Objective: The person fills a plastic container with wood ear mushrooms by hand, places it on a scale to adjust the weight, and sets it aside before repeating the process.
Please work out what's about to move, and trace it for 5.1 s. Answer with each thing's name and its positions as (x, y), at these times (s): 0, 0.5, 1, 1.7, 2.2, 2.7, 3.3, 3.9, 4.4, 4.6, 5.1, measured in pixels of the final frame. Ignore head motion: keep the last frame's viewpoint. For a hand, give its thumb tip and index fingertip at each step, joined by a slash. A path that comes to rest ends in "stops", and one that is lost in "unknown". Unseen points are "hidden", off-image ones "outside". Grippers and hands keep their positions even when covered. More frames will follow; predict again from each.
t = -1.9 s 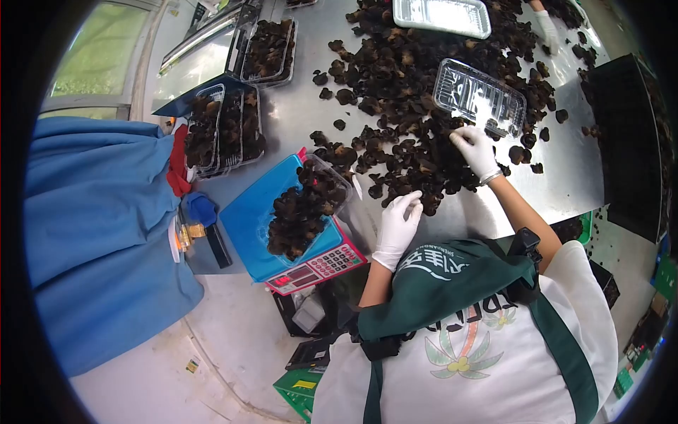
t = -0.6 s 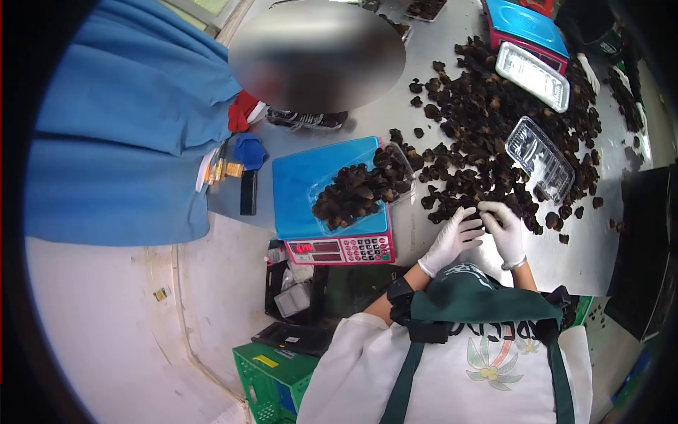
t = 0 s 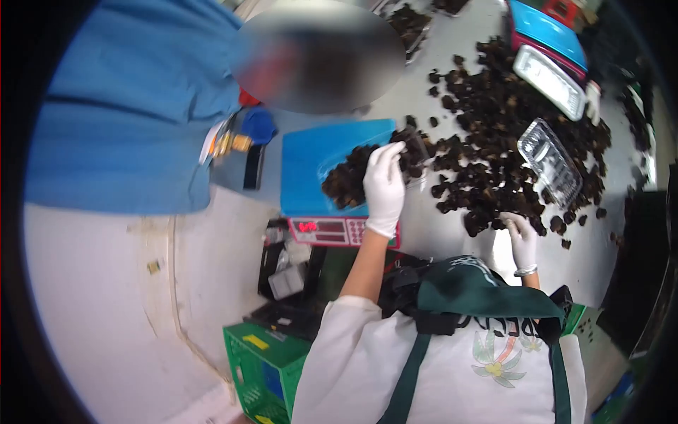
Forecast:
clear plastic tray: (550, 162) (550, 162) (550, 162) (551, 161) (538, 171) (494, 191) (499, 194) (504, 192) (501, 195) (502, 196) (512, 192)
handful of wood ear mushrooms: hidden (510, 193) (508, 179) (561, 160) (547, 171) (502, 191) (504, 192) (507, 193) (504, 195) (504, 196) (513, 193)
left hand: (399, 159)/(404, 147) (495, 206)/(499, 168) (497, 193)/(506, 164) (545, 143)/(549, 124) (519, 146)/(518, 146) (473, 188)/(468, 175) stops
right hand: (509, 222)/(505, 216) (524, 235)/(552, 219) (507, 195)/(517, 165) (577, 188)/(585, 175) (574, 196)/(574, 197) (529, 134)/(550, 117) (538, 151)/(539, 144) (552, 166)/(553, 159) (543, 158)/(539, 151) (548, 179)/(544, 172) (553, 203)/(551, 197)

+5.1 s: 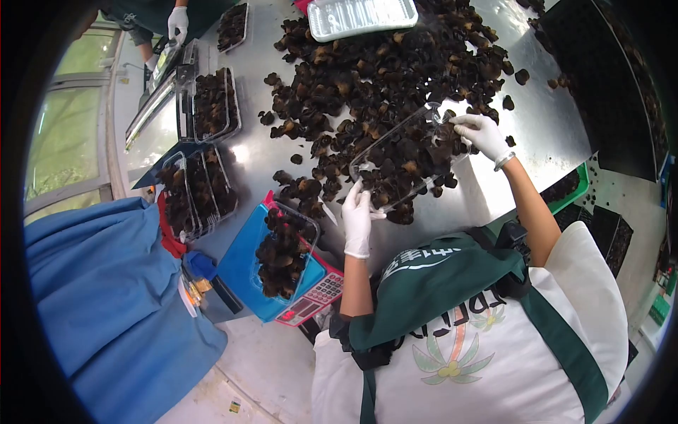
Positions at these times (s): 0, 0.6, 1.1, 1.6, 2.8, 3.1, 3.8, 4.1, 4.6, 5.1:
clear plastic tray: (286, 252) (286, 252) (286, 252) (248, 185) (207, 108) stops
clear plastic tray: (408, 157) (391, 175) (389, 174) (389, 174) (389, 174) (393, 170) (276, 241) (271, 247) stops
handful of wood ear mushrooms: (408, 161) (391, 180) (389, 177) (389, 177) (389, 177) (394, 174) (278, 242) (269, 248) stops
left hand: (369, 191)/(363, 181) (361, 216)/(334, 205) (252, 299)/(244, 296) (233, 235)/(232, 230) (305, 176)/(299, 171) (354, 203)/(352, 197) (260, 283)/(251, 279) (260, 270)/(248, 264) (289, 243)/(277, 232) (353, 241)/(349, 230)
right hand: (457, 129)/(453, 123) (449, 133)/(444, 124) (332, 222)/(322, 206) (265, 143)/(260, 135) (442, 100)/(436, 98) (441, 150)/(440, 140) (302, 201)/(293, 191) (331, 68)/(324, 52) (377, 29)/(375, 21) (378, 7)/(380, 2)

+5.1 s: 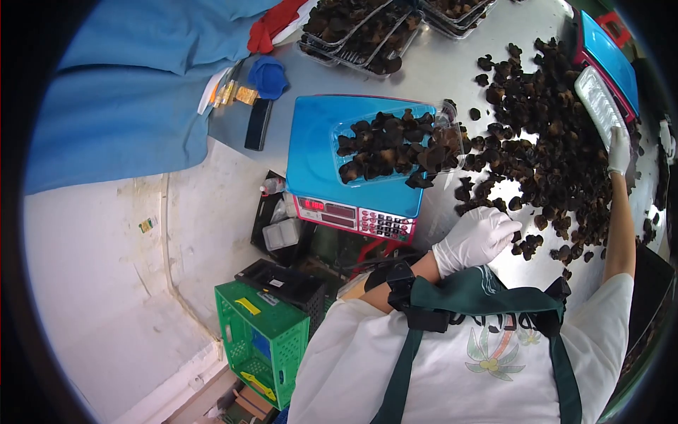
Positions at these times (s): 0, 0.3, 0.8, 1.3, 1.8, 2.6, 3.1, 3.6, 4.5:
clear plastic tray: (600, 111) (602, 153) (534, 242) (532, 244) (532, 234) (564, 212) (525, 236) (534, 233) (534, 233)
handful of wood ear mushrooms: hidden hidden hidden hidden hidden hidden (576, 172) (576, 170) (531, 227)
left hand: (509, 237)/(516, 228) (499, 240)/(505, 231) (426, 193)/(427, 176) (504, 254)/(516, 242) (496, 203)/(493, 187) (513, 191)/(514, 187) (491, 213)/(488, 202) (559, 179)/(572, 143) (512, 221)/(532, 202)
right hand: (613, 130)/(615, 128) (608, 189)/(611, 185) (523, 270)/(528, 263) (510, 257)/(513, 238) (551, 255)/(566, 245) (477, 245)/(475, 231) (584, 184)/(595, 169) (570, 190)/(594, 165) (534, 257)/(562, 230)

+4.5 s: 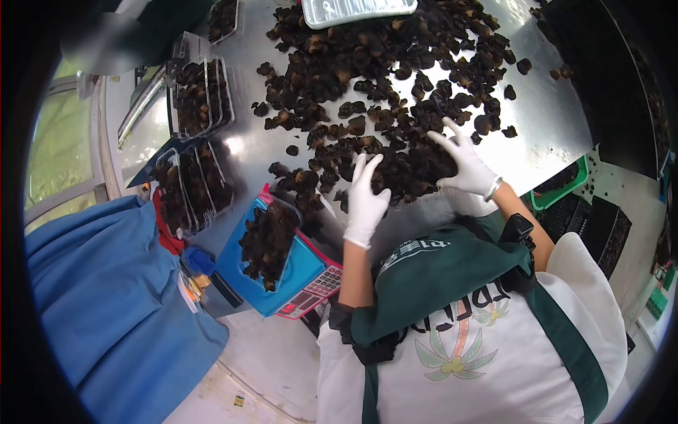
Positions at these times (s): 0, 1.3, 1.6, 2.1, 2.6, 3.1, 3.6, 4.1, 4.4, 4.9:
clear plastic tray: (269, 242) (269, 242) (269, 242) (269, 242) (269, 242) (271, 237) (213, 130) (192, 99) stops
clear plastic tray: (408, 173) (406, 152) (417, 140) (421, 148) (408, 178) (412, 174) stops
handful of wood ear mushrooms: (268, 243) (268, 243) (268, 243) (268, 243) (268, 243) (271, 238) (212, 132) (192, 100) stops
handful of wood ear mushrooms: (409, 167) (410, 153) (418, 142) (423, 150) (405, 184) (408, 177) stops
left hand: (383, 190)/(378, 158) (365, 192)/(363, 187) (379, 180)/(376, 175) (380, 187)/(376, 183) (309, 263)/(303, 253) (252, 278)/(249, 271) (208, 185)/(209, 183) (186, 138)/(187, 138) (182, 149)/(186, 146) (366, 195)/(357, 187)
right hand: (443, 181)/(434, 134) (467, 136)/(461, 121) (479, 122)/(472, 109) (476, 131)/(472, 116) (399, 163)/(388, 153) (292, 204)/(287, 190) (212, 77)/(213, 76) (194, 58)/(192, 55) (245, 51)/(239, 51) (466, 145)/(466, 144)

